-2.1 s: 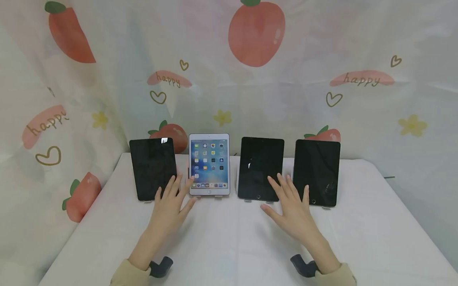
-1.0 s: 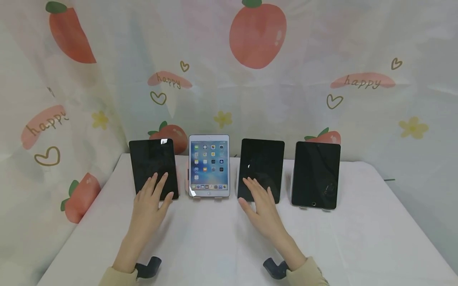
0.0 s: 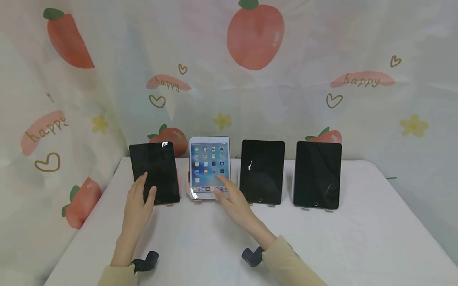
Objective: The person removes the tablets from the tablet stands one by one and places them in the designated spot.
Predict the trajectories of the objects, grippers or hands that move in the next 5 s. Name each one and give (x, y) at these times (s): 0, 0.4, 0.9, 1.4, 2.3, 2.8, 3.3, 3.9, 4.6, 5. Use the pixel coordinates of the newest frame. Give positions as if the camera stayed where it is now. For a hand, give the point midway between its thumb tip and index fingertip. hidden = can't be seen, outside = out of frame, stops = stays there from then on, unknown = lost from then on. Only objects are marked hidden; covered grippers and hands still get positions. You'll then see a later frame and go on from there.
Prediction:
black tablet: (155, 173) (155, 173) (155, 173) (155, 173) (155, 173) (155, 174) (155, 173) (154, 174) (150, 177) (149, 183)
left hand: (161, 180) (151, 177) (144, 170) (140, 164) (136, 158) (140, 156) (140, 155) (139, 155) (133, 158) (130, 161)
right hand: (224, 182) (213, 178) (200, 170) (192, 162) (183, 154) (181, 152) (181, 151) (180, 152) (176, 156) (177, 161)

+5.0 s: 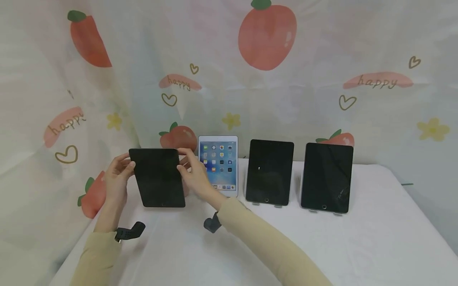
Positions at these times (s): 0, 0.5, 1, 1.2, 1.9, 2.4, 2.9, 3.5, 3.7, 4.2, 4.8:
black tablet: (158, 178) (158, 190) (157, 201) (157, 207) (157, 223) (157, 229) (156, 233) (156, 236) (156, 238) stops
left hand: (142, 157) (143, 167) (142, 175) (142, 179) (147, 192) (150, 199) (151, 204) (150, 208) stops
right hand: (186, 158) (188, 167) (188, 176) (188, 181) (189, 192) (191, 200) (191, 205) (191, 207) (190, 208) (190, 211) (192, 211)

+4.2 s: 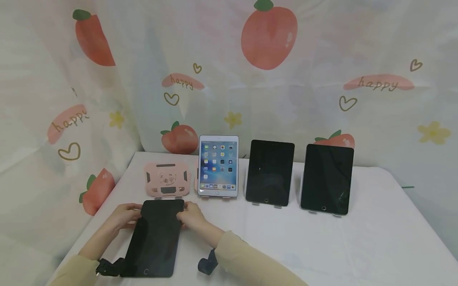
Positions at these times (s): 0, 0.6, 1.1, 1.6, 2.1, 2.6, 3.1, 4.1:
left hand: (151, 210) (151, 209) (152, 209) (153, 209) (171, 202) (187, 189) (196, 178) (205, 165)
right hand: (190, 209) (192, 210) (192, 211) (191, 214) (198, 209) (213, 197) (223, 187) (236, 161)

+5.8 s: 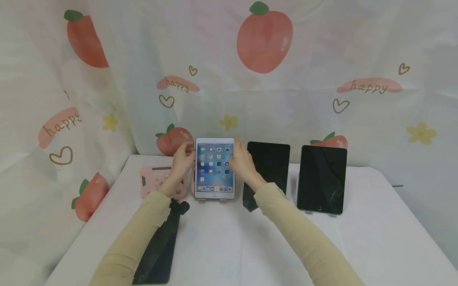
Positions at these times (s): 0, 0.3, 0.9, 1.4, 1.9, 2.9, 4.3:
white tablet with lit screen: (215, 168) (215, 168) (215, 168) (215, 168) (215, 168) (215, 170) (213, 189)
left hand: (203, 147) (203, 145) (203, 145) (203, 144) (202, 144) (202, 147) (197, 164)
right hand: (243, 146) (243, 145) (242, 144) (243, 142) (242, 143) (242, 145) (245, 165)

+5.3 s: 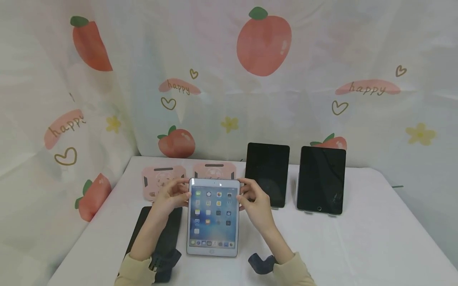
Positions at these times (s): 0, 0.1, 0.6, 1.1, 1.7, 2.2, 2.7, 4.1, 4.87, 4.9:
white tablet with lit screen: (213, 218) (213, 219) (212, 224) (211, 229) (210, 235) (210, 238) (210, 241) stops
left hand: (199, 187) (199, 188) (198, 193) (199, 197) (199, 202) (199, 206) (200, 208) (201, 207) (217, 205) (218, 205)
right hand: (245, 188) (245, 190) (244, 194) (244, 198) (242, 202) (242, 206) (240, 209) (241, 209) (262, 193) (263, 193)

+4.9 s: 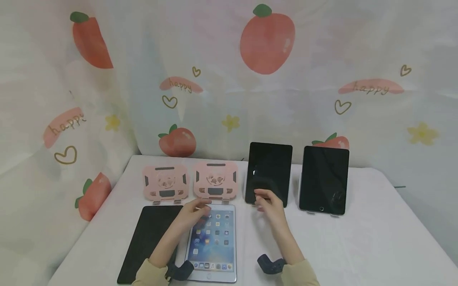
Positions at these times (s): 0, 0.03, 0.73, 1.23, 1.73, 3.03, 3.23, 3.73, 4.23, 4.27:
left hand: (218, 205) (219, 204) (242, 185) (248, 170) (253, 158) (258, 151) stops
right hand: (264, 193) (265, 193) (291, 177) (296, 167) (300, 156) stops

